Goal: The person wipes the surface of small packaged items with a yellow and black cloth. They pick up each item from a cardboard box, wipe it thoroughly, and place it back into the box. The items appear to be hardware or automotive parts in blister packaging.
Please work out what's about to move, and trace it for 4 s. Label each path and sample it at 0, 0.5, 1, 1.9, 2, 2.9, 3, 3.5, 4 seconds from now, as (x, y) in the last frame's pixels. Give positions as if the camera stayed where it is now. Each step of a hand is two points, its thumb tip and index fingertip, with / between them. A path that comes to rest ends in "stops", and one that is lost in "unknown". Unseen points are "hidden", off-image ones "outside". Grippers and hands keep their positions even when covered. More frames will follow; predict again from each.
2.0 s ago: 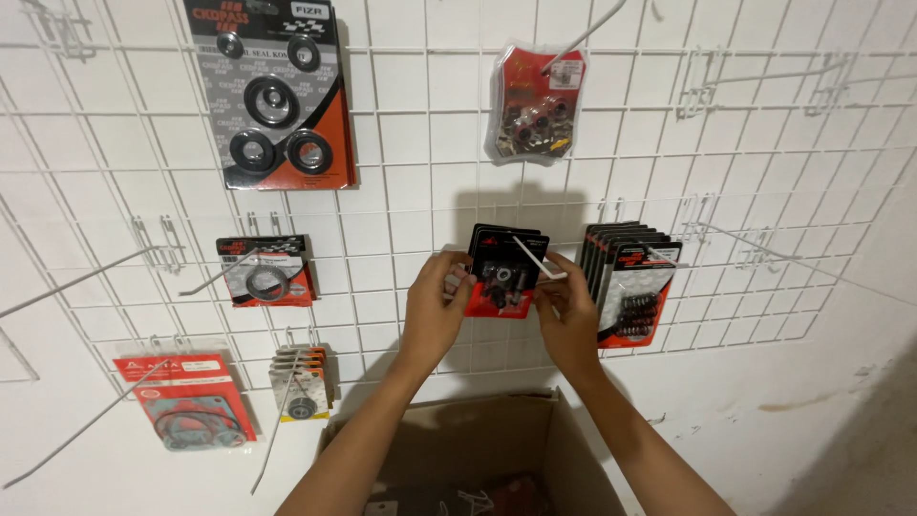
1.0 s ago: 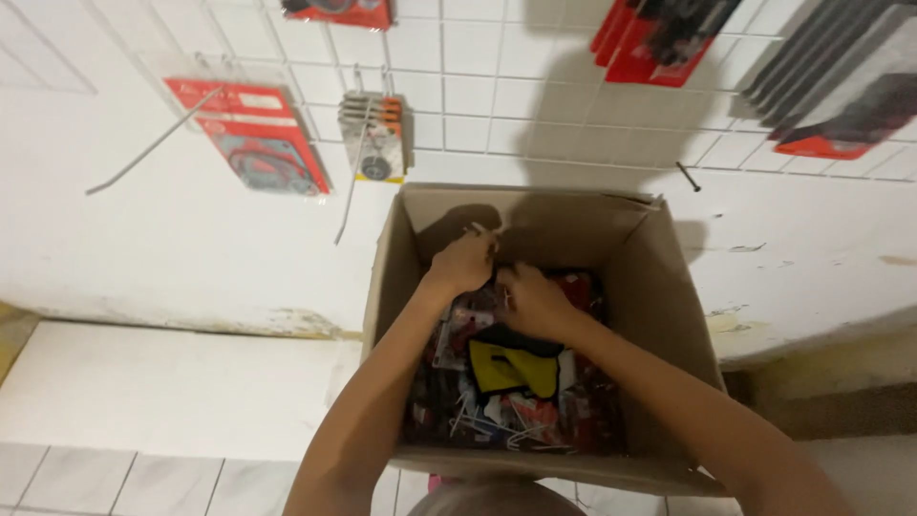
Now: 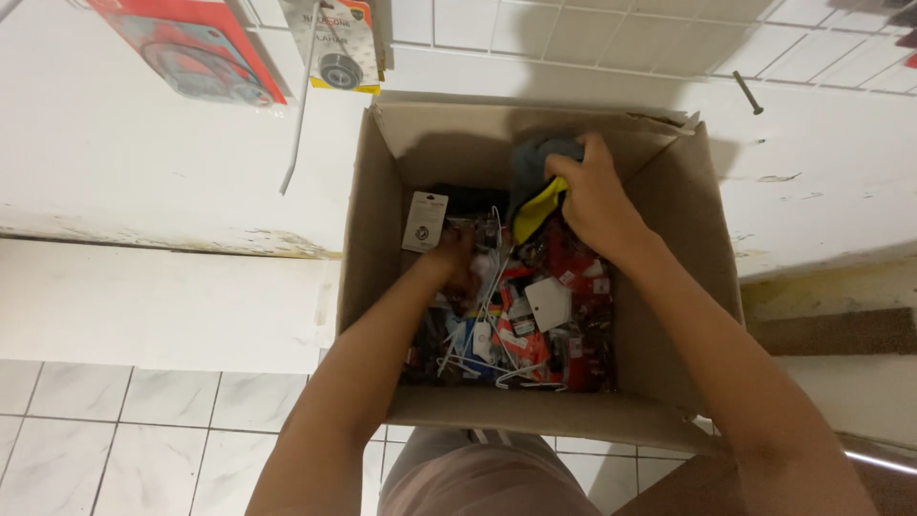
yellow and black cloth: (540, 189) (574, 122) (597, 72) (567, 83) (571, 89) outside (551, 77) (580, 103) (575, 95)
red blister pack of pink rollers: (470, 267) (489, 141) (535, 131) (536, 134) (537, 139) (544, 100) (546, 60) (546, 119) (546, 137)
left hand: (471, 289)/(470, 229) (515, 164)/(467, 107) (519, 77)/(541, 39) (482, 21)/outside (485, 26)/outside outside/(561, 4) outside (501, 21)/(564, 54) (519, 37)/(544, 65)
right hand: (572, 181)/(547, 163) (581, 136)/(637, 56) (584, 119)/(601, 32) (578, 103)/(566, 78) (590, 97)/(572, 82) (609, 35)/outside (565, 89)/(569, 38) (581, 123)/(567, 102) (585, 114)/(585, 84)

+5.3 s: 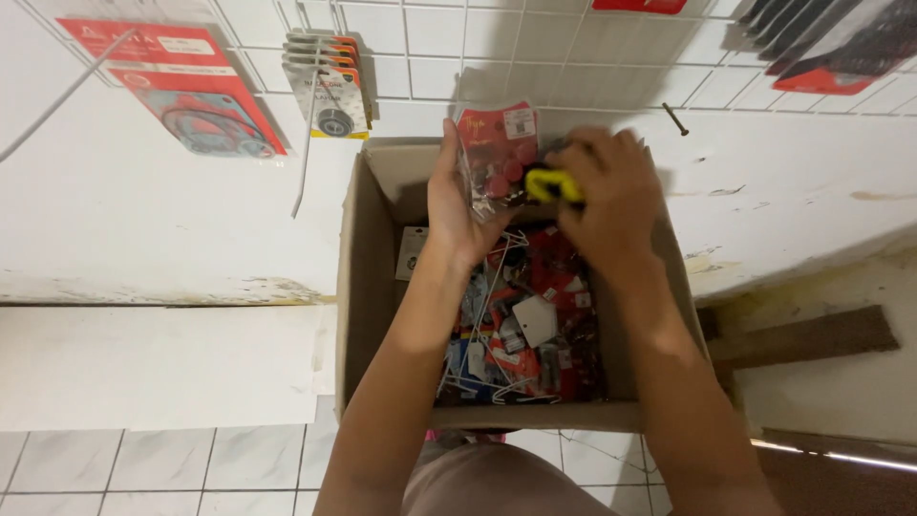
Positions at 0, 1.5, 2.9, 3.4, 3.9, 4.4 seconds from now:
yellow and black cloth: (553, 182) (528, 202) (526, 194) (562, 173) (535, 196) (527, 188)
red blister pack of pink rollers: (497, 158) (528, 165) (523, 162) (533, 198) (530, 171) (518, 181)
left hand: (443, 113)/(502, 123) (499, 137)/(528, 143) (491, 141)/(523, 145) (513, 131)/(542, 151) (501, 136)/(525, 149) (490, 151)/(529, 164)
right hand: (555, 194)/(548, 173) (534, 216)/(511, 194) (534, 208)/(515, 181) (562, 194)/(563, 156) (546, 215)/(542, 180) (537, 217)/(533, 177)

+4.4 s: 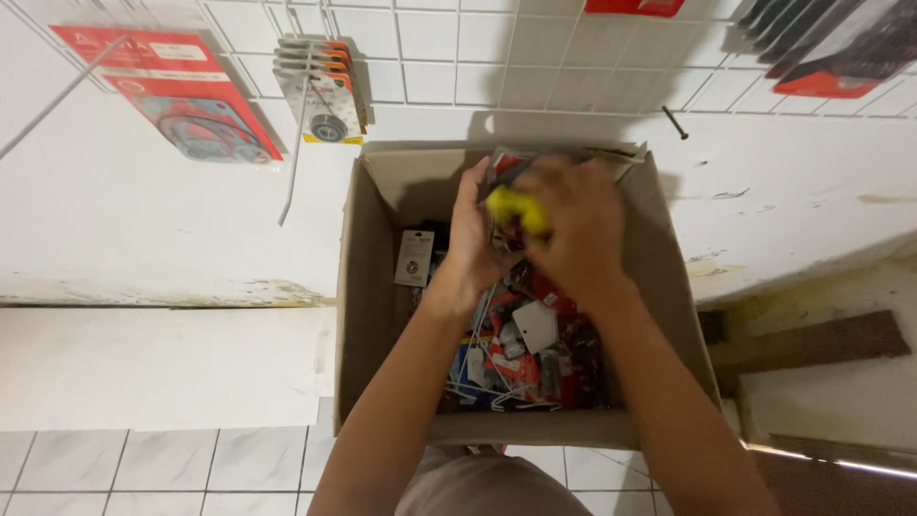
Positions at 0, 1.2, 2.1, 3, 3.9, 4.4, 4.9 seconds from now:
yellow and black cloth: (519, 201) (560, 162) (508, 203) (546, 164) (566, 133) (525, 156) (561, 158)
red blister pack of pink rollers: (510, 193) (527, 205) (513, 170) (514, 190) (525, 184) (512, 194) (519, 184)
left hand: (480, 163)/(522, 175) (495, 153)/(533, 168) (479, 152)/(522, 160) (481, 136)/(530, 147) (488, 137)/(534, 155) (492, 134)/(530, 153) (492, 127)/(527, 145)
right hand: (529, 230)/(524, 190) (554, 183)/(549, 151) (511, 235)/(496, 200) (551, 193)/(541, 158) (563, 160)/(568, 119) (535, 171)/(527, 138) (554, 186)/(546, 155)

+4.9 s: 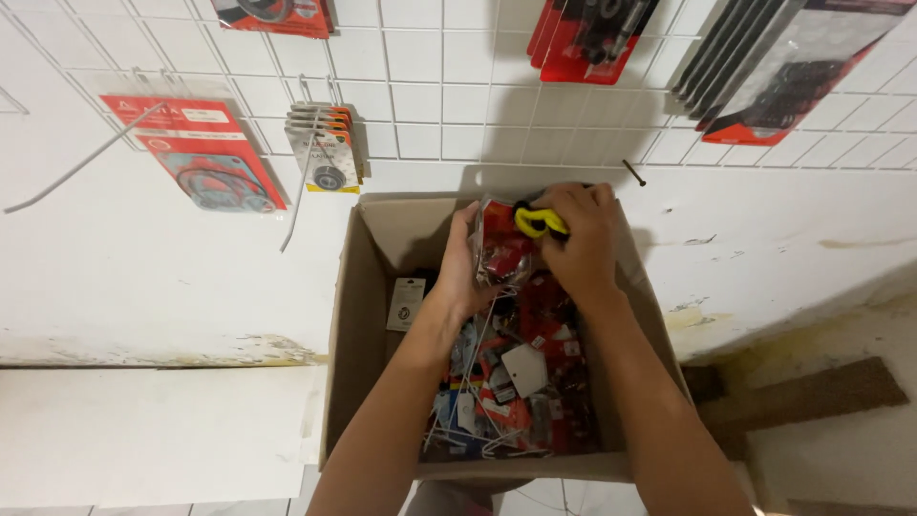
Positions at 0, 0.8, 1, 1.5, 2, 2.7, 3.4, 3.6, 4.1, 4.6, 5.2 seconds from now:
yellow and black cloth: (540, 221) (498, 260) (511, 250) (508, 255) (492, 258) (491, 258) (484, 273) (514, 240) (567, 216) (543, 227) (458, 277)
red blister pack of pink rollers: (504, 244) (462, 226) (468, 230) (481, 231) (487, 229) (486, 224) (452, 226) (467, 227) (498, 228) (505, 248) (496, 241)
left hand: (478, 195)/(510, 211) (421, 188)/(468, 196) (427, 193)/(470, 193) (448, 196)/(490, 193) (468, 211)/(500, 219) (465, 204)/(504, 213) (411, 207)/(439, 188) (423, 191)/(465, 182) (457, 193)/(487, 202) (489, 214)/(491, 197) (479, 230)/(489, 223)
right hand: (535, 245)/(527, 218) (501, 266)/(487, 259) (515, 254)/(501, 240) (512, 256)/(499, 240) (495, 273)/(475, 255) (498, 276)/(473, 259) (486, 274)/(478, 253) (515, 256)/(511, 231) (566, 219)/(570, 199) (508, 221)/(555, 203) (454, 288)/(469, 248)

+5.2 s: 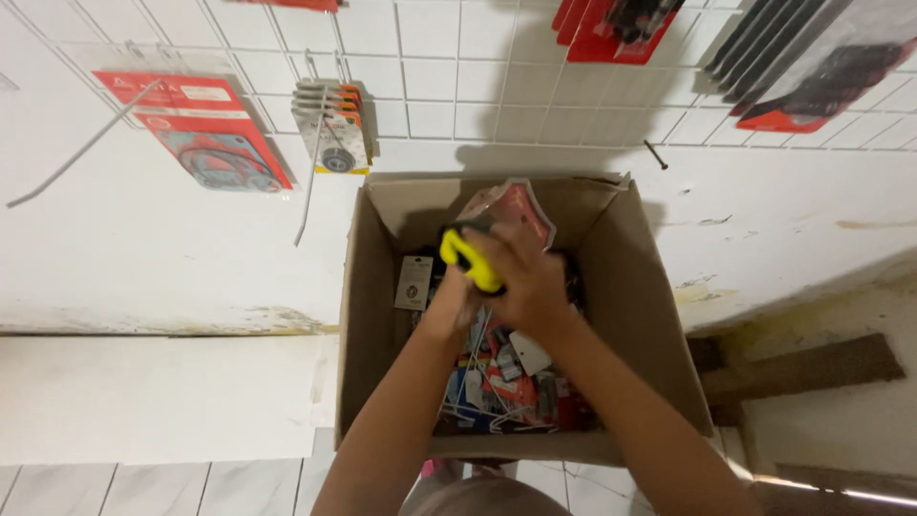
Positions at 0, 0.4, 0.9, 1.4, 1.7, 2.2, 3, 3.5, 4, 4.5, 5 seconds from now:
yellow and black cloth: (473, 257) (484, 242) (551, 190) (486, 240) (531, 198) (477, 258) (471, 260) (544, 201) (476, 250) (487, 238) (535, 196)
red blister pack of pink rollers: (510, 218) (510, 211) (509, 238) (515, 217) (506, 245) (506, 216) (481, 218) (506, 251) (520, 231) (509, 223) (502, 248)
left hand: (493, 206)/(503, 199) (500, 198)/(508, 192) (503, 195)/(517, 188) (498, 190)/(508, 176) (496, 194)/(506, 186) (485, 194)/(503, 192) (488, 203)/(494, 198) (503, 203)/(506, 198) stops
right hand: (468, 268)/(484, 226) (479, 248)/(496, 211) (526, 197)/(556, 173) (475, 254)/(495, 211) (506, 211)/(536, 195) (469, 262)/(497, 234) (474, 273)/(485, 238) (522, 206)/(547, 190) (466, 254)/(492, 219) (486, 252)/(502, 222) (516, 203)/(539, 190)

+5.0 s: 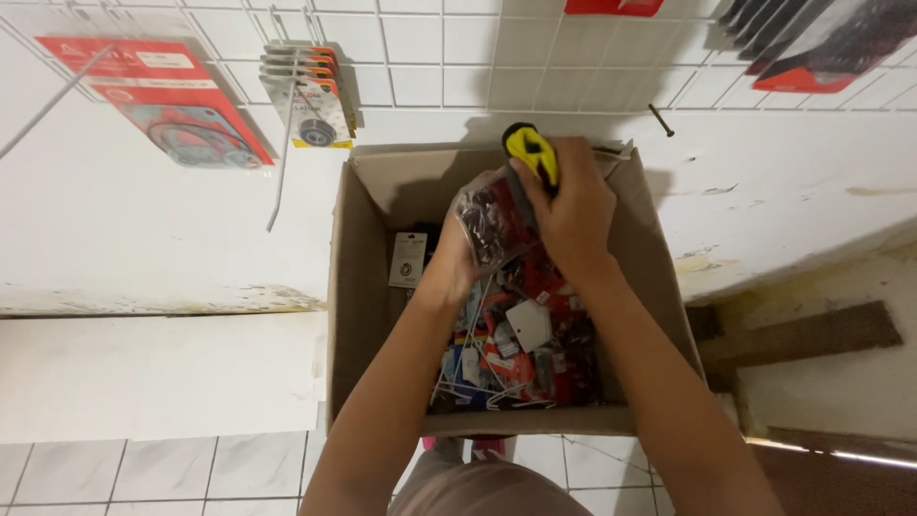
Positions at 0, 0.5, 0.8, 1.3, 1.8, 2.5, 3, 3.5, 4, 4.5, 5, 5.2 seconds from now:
yellow and black cloth: (530, 162) (477, 213) (520, 169) (464, 245) (511, 192) (470, 222) (519, 177) (548, 184) (563, 172) (595, 146) (501, 213) (557, 170)
red blister pack of pink rollers: (496, 219) (514, 192) (495, 220) (503, 197) (486, 211) (491, 175) (483, 171) (501, 165) (508, 170) (510, 181) (524, 183) (526, 217)
left hand: (491, 170)/(497, 166) (494, 166)/(498, 164) (494, 166)/(498, 164) (490, 157)/(496, 157) (487, 152)/(493, 154) (485, 152)/(492, 155) (483, 145)/(486, 140) (479, 134)/(472, 116) (508, 145)/(447, 116) (492, 144)/(498, 116) (479, 159)/(519, 167) (491, 157)/(520, 161)
right hand: (510, 171)/(534, 155) (467, 225)/(493, 183) (494, 184)/(523, 158) (452, 259)/(475, 210) (485, 215)/(515, 194) (468, 241)/(482, 198) (473, 186)/(501, 161) (523, 171)/(525, 169) (531, 169)/(532, 171) (561, 128)/(606, 134) (485, 222)/(509, 195) (528, 179)/(554, 164)

